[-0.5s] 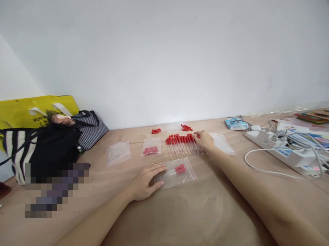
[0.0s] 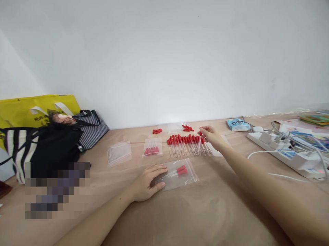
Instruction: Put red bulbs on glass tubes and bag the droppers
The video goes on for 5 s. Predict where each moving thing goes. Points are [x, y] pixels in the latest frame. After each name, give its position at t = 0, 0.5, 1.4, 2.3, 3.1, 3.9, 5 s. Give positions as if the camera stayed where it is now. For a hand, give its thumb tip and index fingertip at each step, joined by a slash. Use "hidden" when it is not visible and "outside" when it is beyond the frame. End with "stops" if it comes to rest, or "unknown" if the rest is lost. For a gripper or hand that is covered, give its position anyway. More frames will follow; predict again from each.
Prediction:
glass dropper with red bulb: [201, 143] [200, 157] [183, 167] [178, 168] [176, 169] [176, 169] hidden
glass dropper with red bulb: hidden hidden hidden hidden [195, 140] [195, 157] [179, 167]
right hand: [200, 129]/[200, 131] [207, 148]/[210, 148] [190, 162]/[193, 163] [186, 172]/[181, 170] [193, 131]/[194, 133] [202, 149]/[205, 153] [190, 163]/[186, 163]

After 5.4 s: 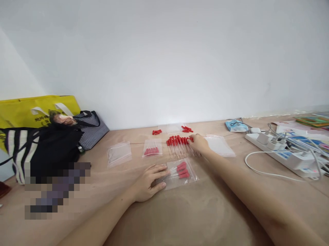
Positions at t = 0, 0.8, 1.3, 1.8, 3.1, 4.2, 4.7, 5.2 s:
clear zip bag: [178, 174] [178, 173] [178, 173] hidden [178, 173] [177, 173] [174, 174] [152, 170]
glass dropper with red bulb: [193, 144] [203, 149] [198, 158] [195, 162] [180, 170] [176, 171] hidden hidden
right hand: [190, 140]/[189, 140] [208, 139]/[207, 137] [203, 150]/[204, 150] [201, 154]/[202, 153] [188, 169]/[188, 171] [188, 164]/[189, 169] [186, 175]/[186, 167] [186, 175]/[186, 168]

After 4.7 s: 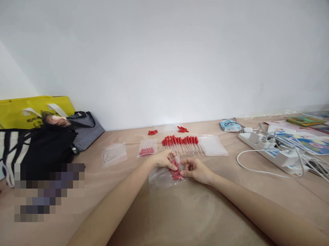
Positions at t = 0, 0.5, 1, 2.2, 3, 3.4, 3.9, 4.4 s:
clear zip bag: [168, 174] [144, 169] [131, 146] [135, 150] stops
clear zip bag: hidden hidden hidden [106, 181] [167, 180] [162, 180] [172, 184] [175, 181]
left hand: [176, 172]/[175, 159] [151, 163]/[153, 156] [133, 145]/[134, 144] [113, 203]/[116, 182] [165, 185]/[174, 179] [176, 196]/[177, 176] [169, 197]/[171, 170] [169, 195]/[171, 173]
right hand: [179, 175]/[180, 167] [180, 175]/[180, 168] [180, 175]/[180, 168] [181, 175]/[180, 169] [186, 177]/[183, 178] [186, 205]/[175, 189] [192, 202]/[181, 194] [183, 145]/[181, 145]

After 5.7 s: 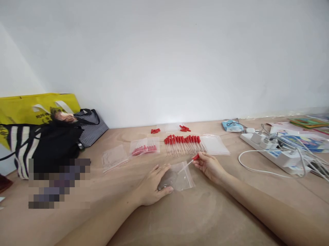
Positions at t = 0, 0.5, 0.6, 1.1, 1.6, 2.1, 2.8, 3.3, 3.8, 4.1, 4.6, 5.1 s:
glass dropper with red bulb: [190, 163] [176, 176] [177, 174] stops
glass dropper with red bulb: hidden hidden hidden [186, 146] [180, 137] [203, 157] [178, 171] [176, 169] stops
glass dropper with red bulb: hidden hidden hidden hidden hidden hidden hidden [187, 143] [195, 143] [202, 143] [203, 156] [194, 161]
left hand: [172, 189]/[172, 166] [168, 185]/[169, 168] [164, 185]/[167, 173] [163, 189]/[167, 176] [162, 188]/[167, 177] [162, 187]/[167, 176] [161, 185]/[165, 169] [162, 185]/[167, 174] stops
right hand: [197, 153]/[198, 157] [184, 175]/[185, 177] [185, 174]/[184, 176] [184, 145]/[183, 146] [174, 133]/[175, 135] [211, 144]/[211, 146] [187, 166]/[188, 168] [187, 141]/[185, 141] unknown

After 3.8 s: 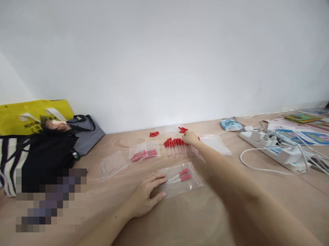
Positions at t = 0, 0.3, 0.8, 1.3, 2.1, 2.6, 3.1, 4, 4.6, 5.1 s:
glass dropper with red bulb: [197, 146] [203, 146] [206, 159] [197, 164] [181, 178] [181, 178] [181, 178] hidden hidden hidden
glass dropper with red bulb: hidden hidden hidden hidden hidden [185, 145] [188, 149] [196, 159] [182, 172] [178, 171]

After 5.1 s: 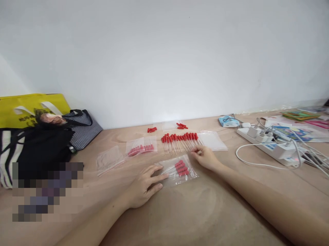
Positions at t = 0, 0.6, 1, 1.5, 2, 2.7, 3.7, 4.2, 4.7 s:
clear zip bag: [176, 171] [175, 171] [175, 170] [176, 170] [176, 170] [174, 170] [174, 172] [173, 174] [123, 160]
glass dropper with red bulb: hidden [192, 142] [199, 143] [198, 152] [192, 157] [176, 168] hidden hidden hidden
right hand: [193, 154]/[191, 154] [192, 141]/[191, 139] [196, 143]/[202, 131] [198, 149]/[201, 146] [195, 154]/[197, 152] [187, 166]/[186, 166] [189, 167]/[189, 155] [190, 166]/[192, 159] [190, 166]/[191, 160]

